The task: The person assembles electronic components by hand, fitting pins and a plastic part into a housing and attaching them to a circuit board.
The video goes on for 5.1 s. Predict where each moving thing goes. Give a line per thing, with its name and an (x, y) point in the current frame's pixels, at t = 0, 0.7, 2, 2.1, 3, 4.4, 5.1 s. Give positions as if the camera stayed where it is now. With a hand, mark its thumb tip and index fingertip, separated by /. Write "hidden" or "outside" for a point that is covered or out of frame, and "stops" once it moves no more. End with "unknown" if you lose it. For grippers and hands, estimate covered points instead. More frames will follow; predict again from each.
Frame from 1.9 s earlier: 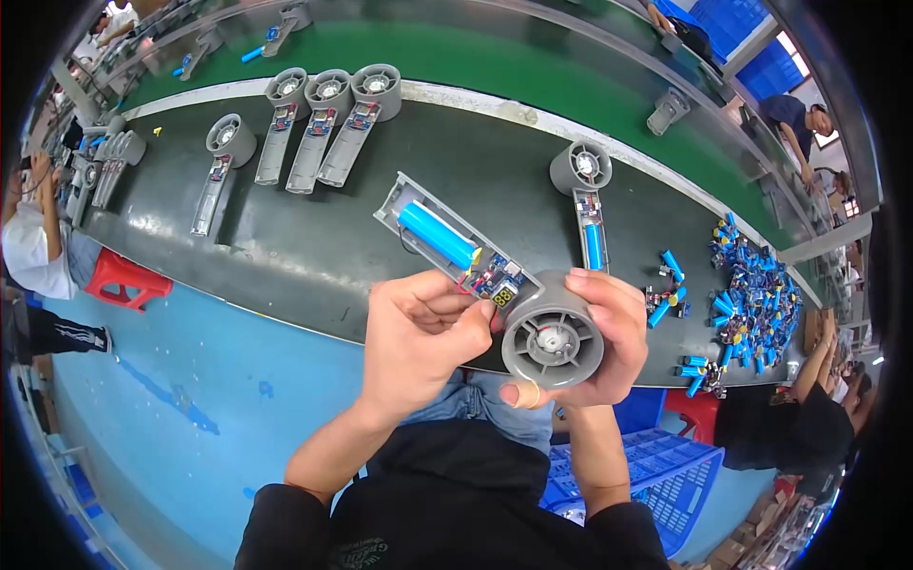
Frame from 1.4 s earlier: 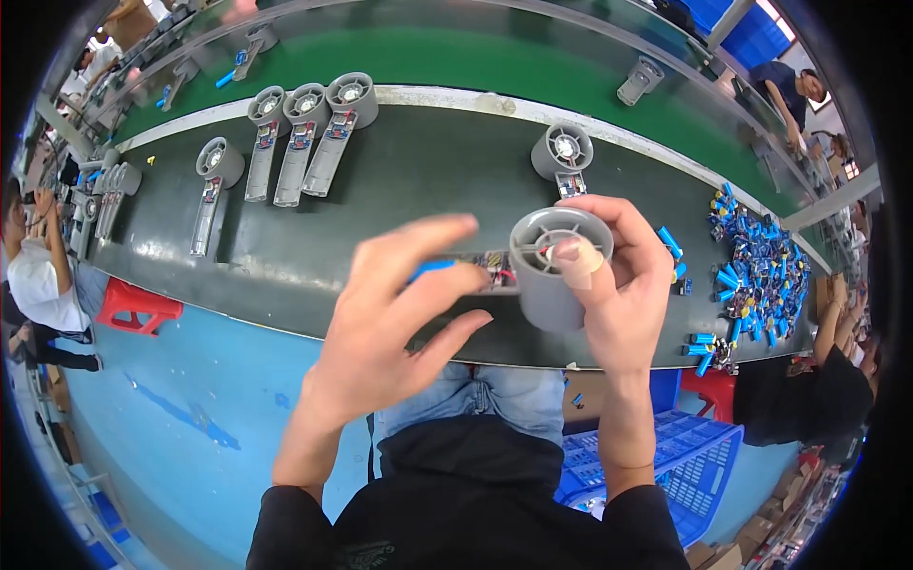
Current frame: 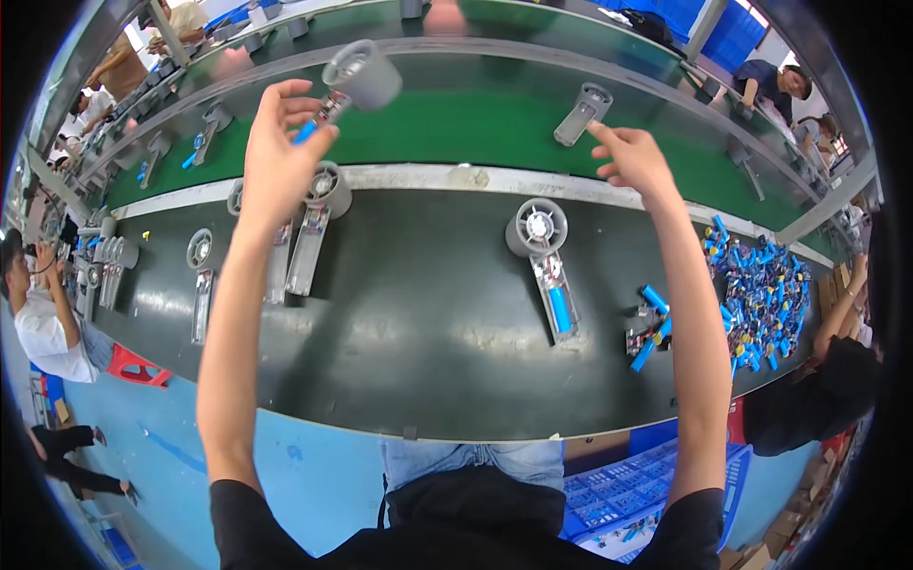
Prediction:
gray fan housing with fitted battery: (337, 101) (304, 72) (210, 168) stops
gray fan housing: (583, 114) (549, 140) (475, 331) (475, 335) (471, 329) (472, 333) (477, 338)
blue battery with wired circuit board: hidden hidden (645, 294) (654, 296) (679, 352) (675, 287) (502, 424)
left hand: (332, 131)/(309, 89) (371, 95)/(350, 79) (481, 317)/(478, 253) (481, 317)/(476, 252) (474, 311)/(471, 249) (478, 312)/(469, 249) (444, 356)/(468, 317)
right hand: (586, 124)/(596, 139) (549, 170)/(551, 186) (680, 288)/(681, 270) (678, 290)/(681, 273) (718, 313)/(715, 304) (666, 291)/(670, 270) (517, 426)/(534, 413)

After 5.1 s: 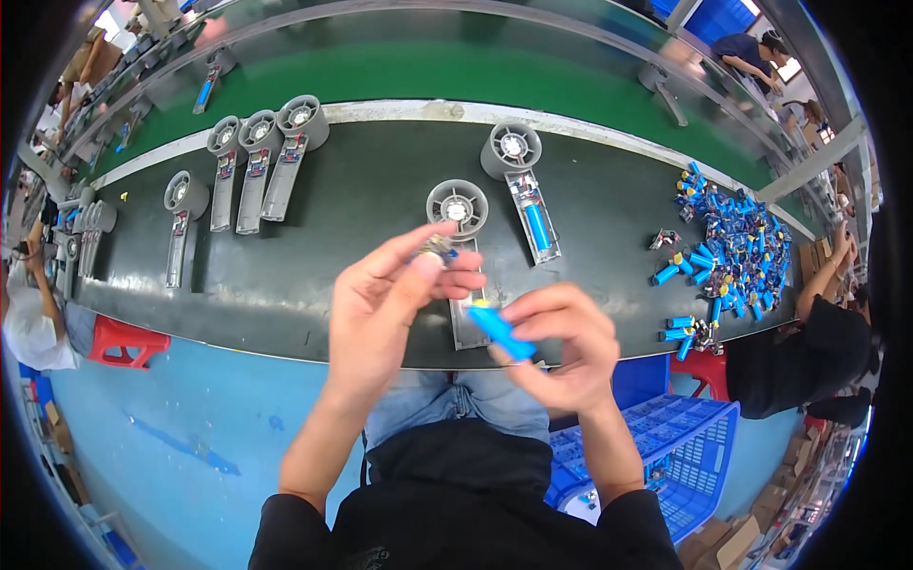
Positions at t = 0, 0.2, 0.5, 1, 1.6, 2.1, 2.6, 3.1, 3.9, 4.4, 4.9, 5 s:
gray fan housing: (461, 242) (461, 242) (460, 247) (462, 251) (465, 252) (459, 254) (460, 251) (418, 88) (361, 50) stops
gray fan housing with fitted battery: (522, 187) (522, 187) (522, 187) (522, 187) (522, 187) (522, 187) (522, 187) (522, 187) (512, 196) (505, 230) (499, 239) (499, 240)
blue battery with wired circuit board: (492, 321) (387, 305) (403, 282) (420, 259) (440, 264) (435, 276) (431, 261) (392, 77) (339, 72) stops
left hand: (427, 256)/(451, 225) (381, 263)/(407, 227) (460, 286)/(462, 265) (431, 271)/(440, 249) (435, 285)/(442, 247) (426, 289)/(445, 256) (430, 286)/(437, 246) (394, 96)/(379, 68) (477, 202)/(455, 217) (489, 273)/(476, 263) (475, 243)/(473, 242) (476, 248)/(474, 248)
right hand: (506, 345)/(524, 326) (507, 312)/(503, 294) (484, 291)/(481, 268) (464, 262)/(461, 246) (462, 266)/(463, 254) (462, 270)/(464, 265) (469, 279)/(469, 263) (604, 176)/(606, 170) (503, 260)/(500, 253) (500, 254)/(496, 237) stops

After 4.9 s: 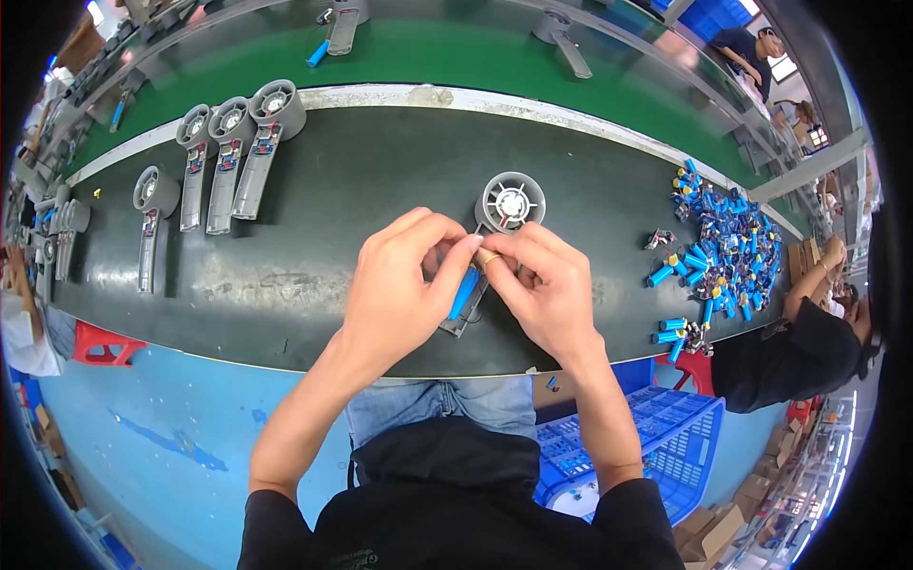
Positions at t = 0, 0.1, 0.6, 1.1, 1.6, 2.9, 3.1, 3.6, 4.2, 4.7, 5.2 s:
gray fan housing with fitted battery: (492, 242) (492, 244) (492, 244) (488, 251) (476, 256) (443, 255) (441, 256) (434, 256) (433, 256) (408, 286) (408, 291)
left hand: (463, 243)/(461, 241) (464, 248)/(462, 248) (462, 287)/(450, 242) (478, 310)/(476, 244) (486, 310)/(483, 247) (470, 302)/(473, 243) (468, 300)/(471, 240) (454, 294)/(457, 237) (379, 295)/(378, 255) (429, 292)/(449, 292) (431, 298)/(452, 304)
right hand: (486, 258)/(485, 243) (485, 259)/(483, 243) (484, 254)/(475, 247) (529, 262)/(517, 256) (536, 259)/(535, 244) (539, 248)/(516, 235) (542, 242)/(520, 229) (527, 243)/(509, 219) (494, 282)/(532, 173) (453, 331)/(549, 233) (462, 336)/(534, 256)

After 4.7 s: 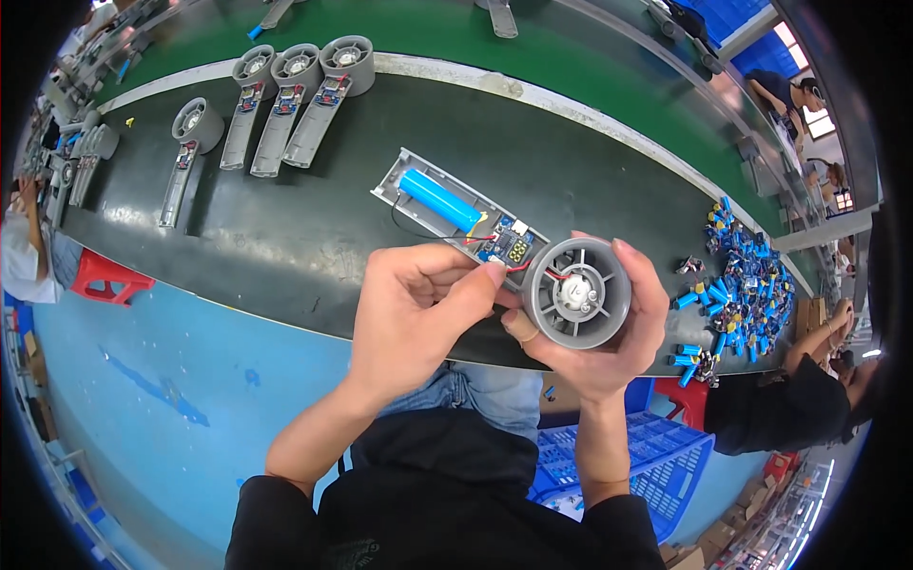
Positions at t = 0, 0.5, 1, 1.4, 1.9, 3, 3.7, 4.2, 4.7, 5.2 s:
gray fan housing with fitted battery: (511, 254) (505, 261) (546, 295) (553, 292) (548, 287) (485, 141) outside outside stops
gray fan housing: (502, 17) (502, 17) (502, 17) (502, 17) (502, 17) (502, 17) outside (551, 143) (525, 220) (515, 218)
blue battery with wired circuit board: hidden hidden hidden hidden hidden hidden hidden hidden (690, 298) (636, 283)
left hand: (494, 271)/(510, 275) (492, 279)/(509, 289) (480, 319)/(495, 299) (487, 326)/(501, 300) (476, 314)/(484, 290) (427, 219)/(428, 178) (332, 2)/outside (534, 125)/(500, 46) (525, 213)/(518, 147) (521, 207)/(513, 135)
right hand: (503, 316)/(619, 235) (508, 323)/(605, 253) (538, 360)/(600, 209) (550, 358)/(606, 209) (544, 363)/(612, 198) (612, 161)/(577, 100) (387, 7)/(387, 17) (546, 227)/(539, 215) (701, 287)/(719, 287) (702, 223)/(723, 223)

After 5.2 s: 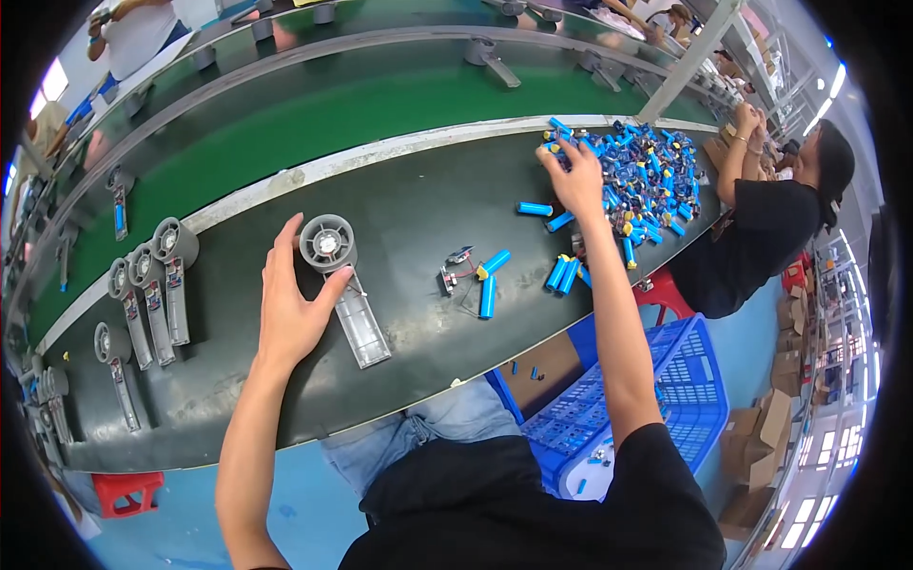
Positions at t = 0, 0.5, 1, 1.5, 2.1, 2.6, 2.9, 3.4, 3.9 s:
blue battery with wired circuit board: (488, 265) (476, 272) (496, 280) (509, 293) (513, 302) (559, 264) (541, 275) (364, 353) (349, 356)
blue battery with wired circuit board: (485, 295) (485, 295) (469, 262) (480, 295) (461, 302) (468, 281) (466, 260) (475, 270) (475, 270)
left hand: (345, 274)/(306, 221) (345, 274)/(310, 215) (488, 322)/(466, 213) (485, 321)/(480, 275) (446, 334)/(467, 299) (455, 303)/(460, 276) (455, 277)/(453, 233) (301, 326)/(316, 290) (323, 355)/(311, 316)
right hand: (541, 157)/(565, 140) (482, 281)/(472, 263) (499, 257)/(491, 240) (492, 256)/(487, 258) (494, 257)/(488, 261) (550, 224)/(537, 233) (534, 236)/(520, 242) (367, 348)/(356, 350) (354, 353)/(342, 345)

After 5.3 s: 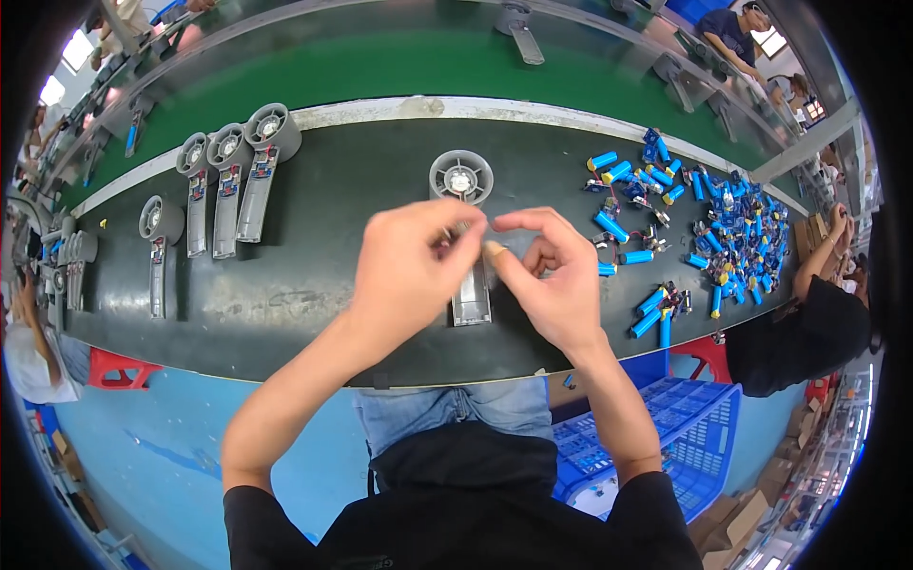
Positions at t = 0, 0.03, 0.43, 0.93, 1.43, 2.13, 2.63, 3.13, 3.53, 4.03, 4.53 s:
gray fan housing: (465, 228) (465, 228) (464, 232) (462, 248) (465, 252) (465, 258) (455, 265) (462, 247) (478, 45) (459, 22) (459, 22)
blue battery with wired circuit board: (445, 242) (438, 229) (407, 257) (437, 229) (444, 238) (445, 248) (443, 257) (426, 224) (441, 31) (418, 42) (418, 42)
gray fan housing: (521, 36) (521, 36) (521, 36) (521, 36) (521, 36) (521, 36) (521, 36) (521, 36) (521, 36) outside (487, 185)
left hand: (480, 230)/(478, 216) (475, 222)/(473, 215) (437, 217)/(436, 207) (435, 243)/(437, 205) (429, 249)/(448, 210) (434, 257)/(453, 221) (431, 264)/(457, 230) (435, 236)/(454, 202) (453, 47)/(452, 32) (388, 31)/(377, 38) (422, 233)/(421, 202)
right hand: (494, 253)/(499, 227) (487, 250)/(493, 224) (463, 226)/(461, 213) (457, 232)/(459, 219) (460, 233)/(461, 219) (467, 237)/(468, 235) (466, 241)/(467, 239) (473, 272)/(488, 242) (483, 63)/(488, 60) (536, 58)/(541, 58) (623, 205)/(612, 184)

